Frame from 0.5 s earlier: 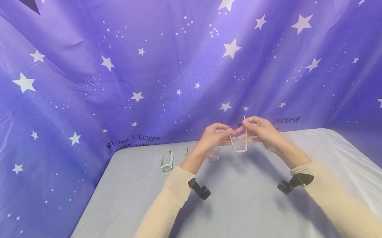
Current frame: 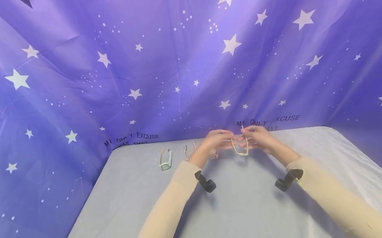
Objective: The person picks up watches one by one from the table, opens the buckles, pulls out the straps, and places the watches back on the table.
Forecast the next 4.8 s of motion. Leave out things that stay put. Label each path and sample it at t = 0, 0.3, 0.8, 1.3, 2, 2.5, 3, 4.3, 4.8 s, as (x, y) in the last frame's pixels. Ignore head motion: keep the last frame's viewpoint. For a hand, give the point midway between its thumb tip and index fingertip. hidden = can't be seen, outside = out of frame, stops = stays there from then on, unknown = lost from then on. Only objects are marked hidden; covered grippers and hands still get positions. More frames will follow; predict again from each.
left hand: (236, 135) (234, 139) (234, 140) (233, 141) (231, 142) (229, 143) (229, 141) (233, 144) (233, 138)
right hand: (244, 132) (243, 135) (242, 138) (241, 137) (239, 139) (239, 140) (240, 140) (243, 139) (246, 136)

